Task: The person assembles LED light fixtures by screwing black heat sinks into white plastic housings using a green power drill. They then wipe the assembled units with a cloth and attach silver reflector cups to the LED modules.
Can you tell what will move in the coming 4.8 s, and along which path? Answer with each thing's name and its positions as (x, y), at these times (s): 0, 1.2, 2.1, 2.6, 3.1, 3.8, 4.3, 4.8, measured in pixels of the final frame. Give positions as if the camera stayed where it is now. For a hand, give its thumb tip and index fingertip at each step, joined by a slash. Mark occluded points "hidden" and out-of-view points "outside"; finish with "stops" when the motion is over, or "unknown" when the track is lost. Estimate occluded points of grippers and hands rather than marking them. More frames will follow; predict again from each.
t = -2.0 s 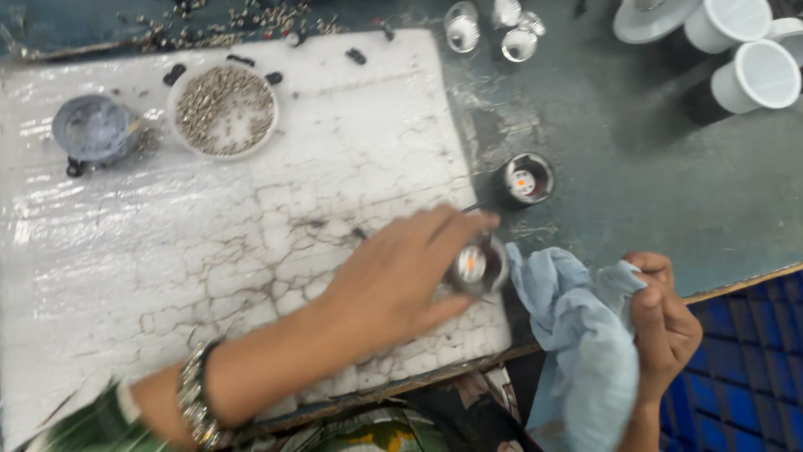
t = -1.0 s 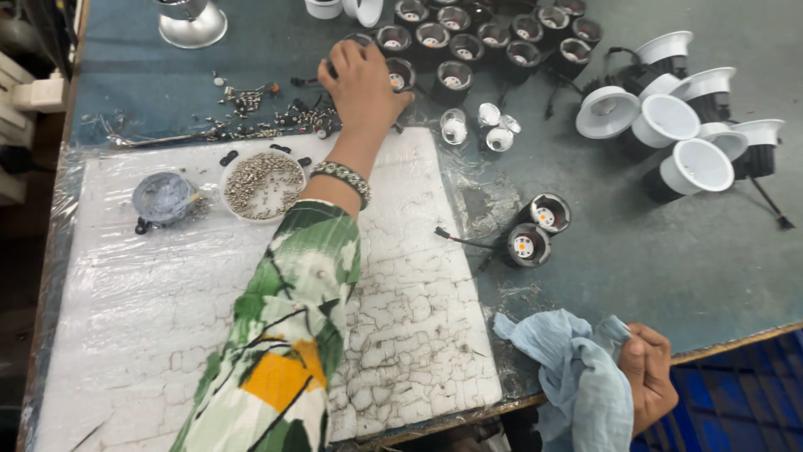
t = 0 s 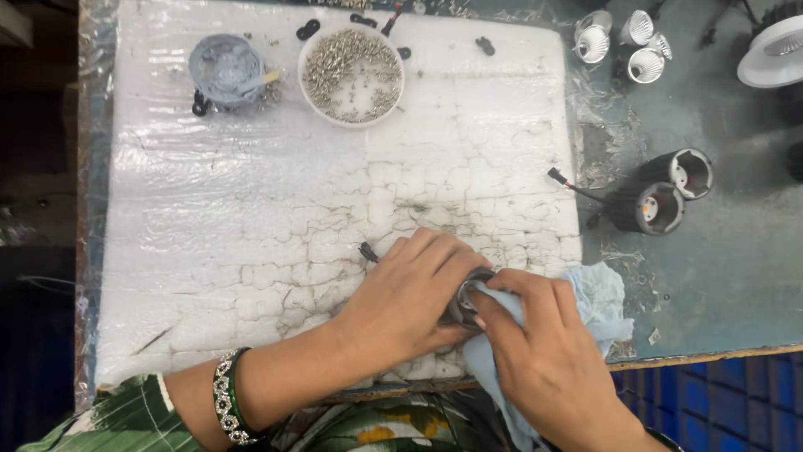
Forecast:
black LED heat sink: (472, 298) (476, 295) (475, 304) (480, 302) (483, 302) (486, 306) (479, 308) (483, 303)
light blue cloth: (571, 314) (554, 304) (578, 299) (549, 356) (584, 315) (563, 302) (565, 302) (541, 354)
left hand: (470, 336)/(481, 266) (460, 336)/(475, 264) (468, 311)/(481, 282) (474, 340)/(483, 269) (480, 343)/(485, 265) (471, 344)/(482, 271) (472, 346)/(481, 272) (473, 339)/(482, 268)
right hand: (503, 332)/(479, 292) (511, 339)/(472, 300) (521, 344)/(489, 306) (580, 313)/(552, 305) (550, 340)/(527, 320) (495, 349)/(483, 316) (491, 337)/(480, 298) (568, 330)/(550, 317)

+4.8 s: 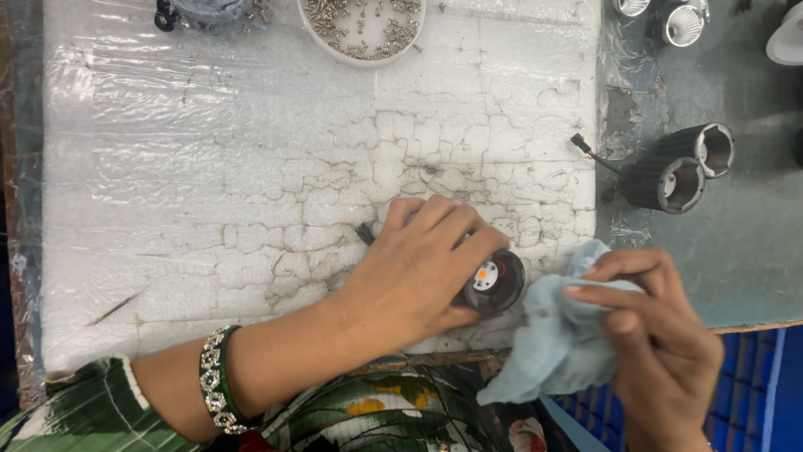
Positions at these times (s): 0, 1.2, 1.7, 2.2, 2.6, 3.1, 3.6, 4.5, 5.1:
black LED heat sink: (491, 280) (636, 251) (686, 229) stops
black LED heat sink: hidden outside outside outside (570, 298) (531, 293) (524, 287) stops
light blue cloth: (558, 339) (673, 376) (647, 333) (634, 329) (629, 346) (578, 327) (571, 340) (560, 338) (567, 319)
left hand: (480, 318)/(498, 244) (624, 284)/(686, 223) outside outside (523, 330)/(549, 257) (505, 332)/(534, 258) (504, 330)/(528, 258) (508, 328)/(531, 255) (501, 330)/(528, 257)
right hand: (593, 316)/(568, 300) (769, 397)/(745, 388) (719, 302)/(716, 301) (700, 301)/(697, 301) (669, 324)/(681, 308) (527, 307)/(527, 285) (573, 304)/(577, 282) (565, 304)/(569, 285) (528, 312)/(520, 292)

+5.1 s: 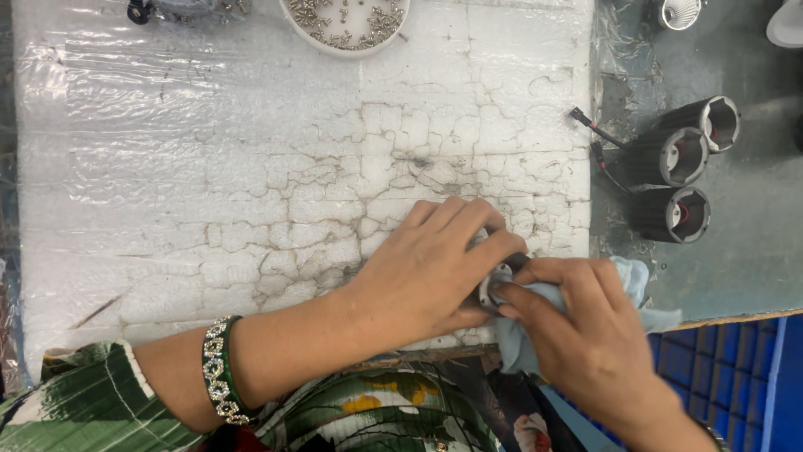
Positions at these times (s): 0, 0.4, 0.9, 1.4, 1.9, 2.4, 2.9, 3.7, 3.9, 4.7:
light blue cloth: (552, 314) (555, 314) (551, 337) (574, 311) (580, 302) (583, 297) (571, 302) (608, 334) (537, 334) (563, 321)
right hand: (514, 306)/(506, 286) (520, 306)/(511, 283) (547, 310)/(546, 282) (518, 305)/(516, 286) (523, 311)/(513, 286) (543, 319)/(514, 297) (527, 311)/(517, 289) (647, 292)/(674, 301) (555, 303)/(567, 304) (512, 313)/(507, 296)

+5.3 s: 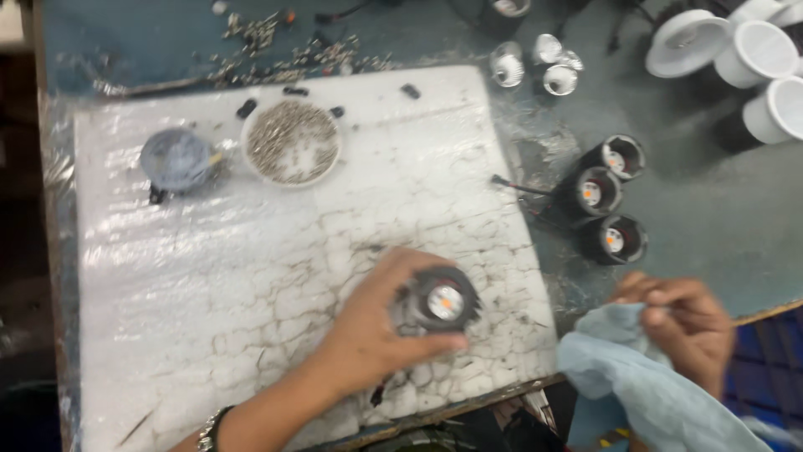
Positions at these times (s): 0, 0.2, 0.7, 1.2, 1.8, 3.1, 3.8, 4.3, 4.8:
black LED heat sink: (440, 301) (452, 252) (591, 131) (557, 138) stops
black LED heat sink: hidden hidden outside outside (481, 308) (407, 333) (415, 339) (411, 334) (415, 341)
light blue cloth: (640, 383) (629, 375) (603, 359) (559, 340) (554, 359) (468, 394) (478, 412) (450, 410) (481, 409)
left hand: (462, 344)/(451, 272) (476, 284)/(458, 225) (571, 161)/(584, 96) outside (460, 339)/(472, 267) (420, 383)/(419, 304) (428, 388)/(424, 312) (427, 381)/(417, 308) (423, 386)/(419, 315)
right hand: (649, 309)/(653, 307) (610, 309)/(614, 304) (598, 305)/(600, 295) (551, 304)/(566, 288) (563, 308)/(574, 295) (465, 359)/(454, 343) (492, 387)/(464, 356) (463, 369)/(438, 343) (503, 387)/(459, 359)

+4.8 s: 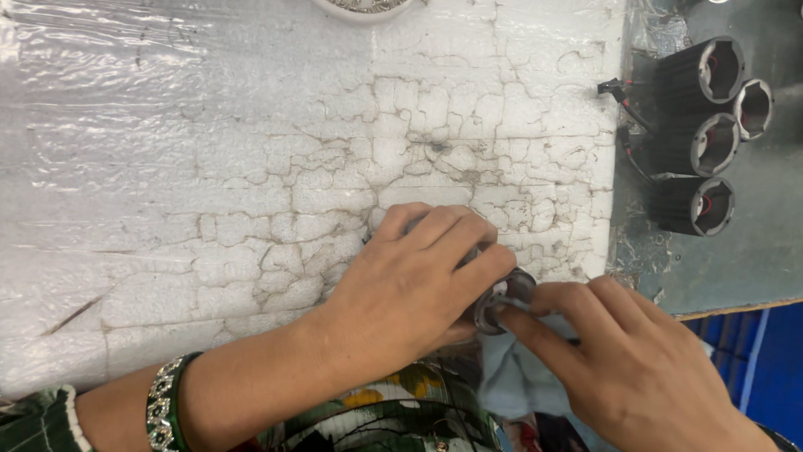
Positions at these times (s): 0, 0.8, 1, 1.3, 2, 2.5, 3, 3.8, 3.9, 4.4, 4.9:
black LED heat sink: (504, 300) (506, 296) (505, 292) (508, 295) (704, 216) stops
light blue cloth: (524, 370) (574, 383) (606, 355) (622, 331) (677, 340) (646, 318) (669, 282) outside outside outside outside
left hand: (473, 338)/(503, 264) (480, 337)/(506, 260) (482, 328)/(507, 252) (475, 333)/(520, 252) (656, 246)/(735, 183) (696, 402)/(761, 332) outside outside outside outside outside
right hand: (553, 352)/(511, 312) (581, 331)/(558, 305) (627, 285)/(615, 257) (652, 268)/(664, 241) (726, 315)/(743, 308) (698, 291)/(723, 281) (658, 269)/(678, 264) (620, 295)/(621, 282) (604, 290)/(609, 279) (578, 283)/(587, 276) (569, 283)/(578, 280)

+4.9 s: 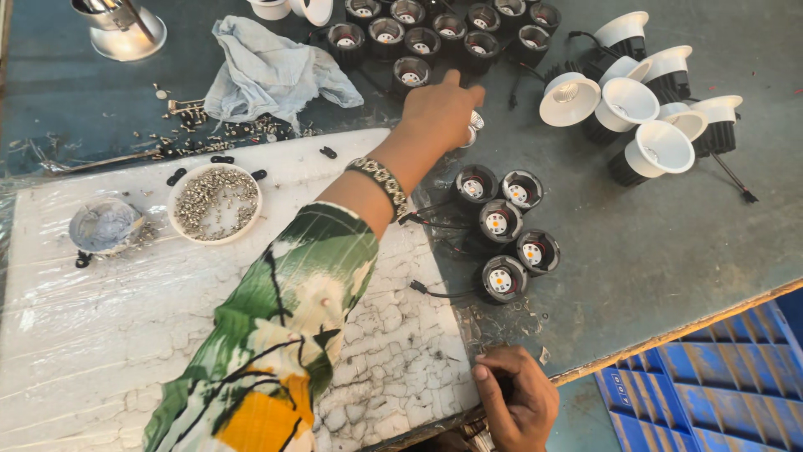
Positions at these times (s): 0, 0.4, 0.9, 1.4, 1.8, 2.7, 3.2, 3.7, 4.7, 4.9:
black LED heat sink: (536, 251) (536, 251) (536, 251) (529, 248) (524, 245) (579, 268) (344, 375) (337, 376) (348, 370) (349, 369)
bunch of silver reflector cups: (474, 119) (470, 111) (442, 98) (352, 184) (349, 191) (341, 204) stops
silver reflector cup: (467, 136) (467, 136) (467, 136) (467, 136) (467, 136) (322, 328) (277, 380) (308, 381) (334, 371) (337, 371)
left hand: (462, 131)/(473, 102) (465, 121)/(466, 108) (439, 114)/(436, 91) (340, 208)/(351, 181) (423, 156)/(429, 122) (320, 349)/(344, 301) (289, 421)/(304, 354) (315, 419)/(325, 363) (333, 414)/(340, 366) (332, 410)/(339, 364)
right hand: (481, 368)/(486, 363) (478, 365)/(484, 362) (495, 355)/(495, 351) (513, 277)/(559, 238) (532, 267)/(551, 234) (547, 285)/(604, 260) (357, 415)/(347, 337) (344, 425)/(337, 338) (350, 415)/(355, 318) (350, 415)/(354, 317)

